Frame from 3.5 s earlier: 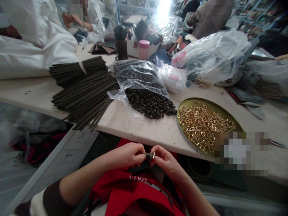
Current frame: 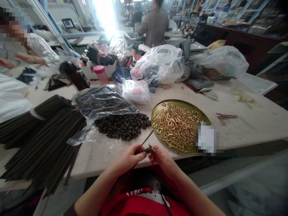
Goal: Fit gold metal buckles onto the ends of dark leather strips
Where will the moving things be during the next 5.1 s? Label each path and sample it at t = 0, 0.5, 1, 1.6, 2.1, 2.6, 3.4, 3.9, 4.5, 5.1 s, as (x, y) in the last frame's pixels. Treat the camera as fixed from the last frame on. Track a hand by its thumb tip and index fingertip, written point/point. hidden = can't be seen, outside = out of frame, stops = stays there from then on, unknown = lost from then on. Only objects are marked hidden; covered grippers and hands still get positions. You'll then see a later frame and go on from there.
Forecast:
dark leather strip with gold buckle: (147, 151) (139, 157) (131, 161) (133, 159) (135, 159) (134, 159) (135, 158) stops
dark leather strip: (134, 155) (124, 165) (117, 169) (121, 168) (125, 167) (124, 168) (126, 167) (128, 168) (128, 170) (128, 167)
left hand: (147, 153)/(146, 155) (136, 161)/(136, 164) (130, 162)/(131, 170) (135, 161)/(135, 166) (136, 160)/(137, 166) (135, 160)/(138, 165) (137, 160)/(140, 164) (139, 163)/(140, 166) (140, 162)/(143, 164) (138, 162)/(142, 162)
right hand: (156, 146)/(148, 151) (143, 159)/(140, 155) (129, 162)/(133, 159) (133, 161)/(135, 158) (135, 161)/(137, 156) (135, 161)/(137, 156) (136, 160)/(138, 157) (137, 163)/(138, 158) (139, 160)/(140, 157) (136, 161)/(138, 155)

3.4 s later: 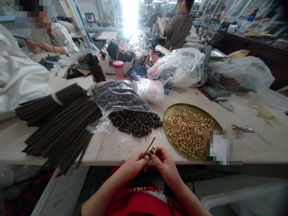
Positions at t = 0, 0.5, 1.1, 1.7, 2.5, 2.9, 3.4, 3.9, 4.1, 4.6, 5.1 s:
dark leather strip with gold buckle: (148, 154) (149, 156) (151, 156) (150, 155) (151, 157) (150, 159) (135, 147) (133, 146) stops
dark leather strip: (139, 161) (140, 163) (141, 164) (140, 162) (140, 162) (136, 166) (122, 158) (136, 177) (138, 174) (139, 173) (141, 174)
left hand: (151, 156)/(152, 161) (152, 159)/(152, 162) (154, 158)/(156, 161) (151, 158)/(154, 159) (151, 157)/(150, 165) (147, 160)/(148, 165) (135, 154)/(133, 156) (146, 166)/(152, 167) (147, 163)/(152, 163) (148, 162)/(153, 161) (148, 168)/(153, 169)
right hand: (152, 155)/(152, 153) (151, 159)/(152, 155) (153, 156)/(154, 154) (150, 157)/(151, 152) (152, 158)/(153, 153) (152, 159)/(152, 154) (155, 147)/(158, 142) (156, 143)/(154, 142) (156, 143)/(153, 141) (154, 144)/(152, 147) (161, 142)/(161, 144)

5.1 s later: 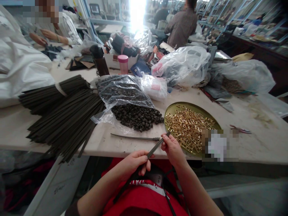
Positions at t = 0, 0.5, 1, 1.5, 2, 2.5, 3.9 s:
dark leather strip: (142, 163) (140, 158) (138, 157) (145, 145) (125, 152) (139, 163) (133, 142)
left hand: (149, 158)/(154, 159) (146, 157)/(151, 157) (144, 157)/(150, 153) (131, 149)/(130, 154) (132, 139)/(135, 136) (146, 154)/(148, 154) (144, 136)/(145, 135)
right hand: (163, 136)/(162, 138) (163, 140)/(163, 141) (164, 139)/(162, 138) (190, 136)/(191, 141) (151, 159)/(151, 160) (152, 141)/(154, 149) (152, 130)/(152, 133)

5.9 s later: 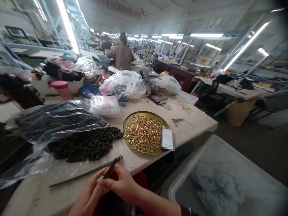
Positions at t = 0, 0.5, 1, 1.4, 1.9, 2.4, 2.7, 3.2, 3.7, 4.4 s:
dark leather strip: (97, 186) (102, 181) (90, 180) (76, 202) (78, 202) (76, 202) (78, 204) (79, 198) (75, 199) (75, 199)
gold metal buckle: hidden hidden (115, 153) (93, 184) (93, 182) (93, 176) (94, 180) (93, 176) (92, 176) (90, 176)
left hand: (101, 181)/(105, 174) (109, 173)/(111, 183) (101, 170)/(104, 174) (90, 180)/(93, 186) (91, 184)/(95, 184) (91, 182)/(92, 189) (93, 185)/(95, 190) (93, 182)/(98, 181) (90, 180)/(92, 185) (89, 180)/(93, 182)
right hand: (102, 183)/(102, 176) (138, 139)/(138, 138) (114, 153)/(117, 159) (91, 187)/(96, 187) (92, 179)/(98, 181) (95, 177)/(98, 176) (96, 178)/(99, 182) (93, 177)/(96, 173) (94, 175)/(95, 172) (92, 177)/(92, 172)

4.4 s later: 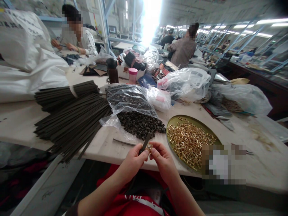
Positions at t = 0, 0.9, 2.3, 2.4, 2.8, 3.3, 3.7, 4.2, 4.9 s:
gold metal buckle: (149, 148) (150, 150) (148, 154) (148, 156) (156, 153) (153, 151) (151, 154) (150, 156) (148, 156)
left hand: (150, 150)/(150, 153) (151, 151)/(150, 154) (149, 153)/(148, 152) (146, 149)/(147, 151) (146, 159)/(149, 162) (149, 157)/(149, 162) (148, 155)/(147, 160) (148, 158)/(145, 162) (147, 156)/(146, 160)
right hand: (152, 149)/(150, 145) (154, 150)/(151, 157) (149, 157)/(149, 150) (150, 156)/(150, 151) (158, 153)/(155, 147) (155, 150)/(154, 149) (157, 148)/(152, 153) (153, 154)/(151, 157) (149, 156)/(149, 155)

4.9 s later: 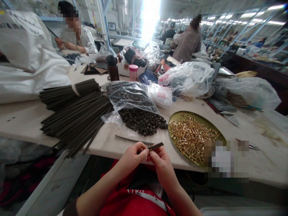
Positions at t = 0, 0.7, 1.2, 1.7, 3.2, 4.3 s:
left hand: (148, 150)/(147, 154) (149, 153)/(146, 158) (146, 151)/(143, 155) (149, 154)/(146, 156) (147, 158)/(150, 155) (145, 154)/(151, 147)
right hand: (150, 151)/(150, 150) (152, 159)/(149, 158) (151, 159)/(146, 154) (149, 152)/(149, 150) (148, 158)/(150, 160) (148, 150)/(149, 148)

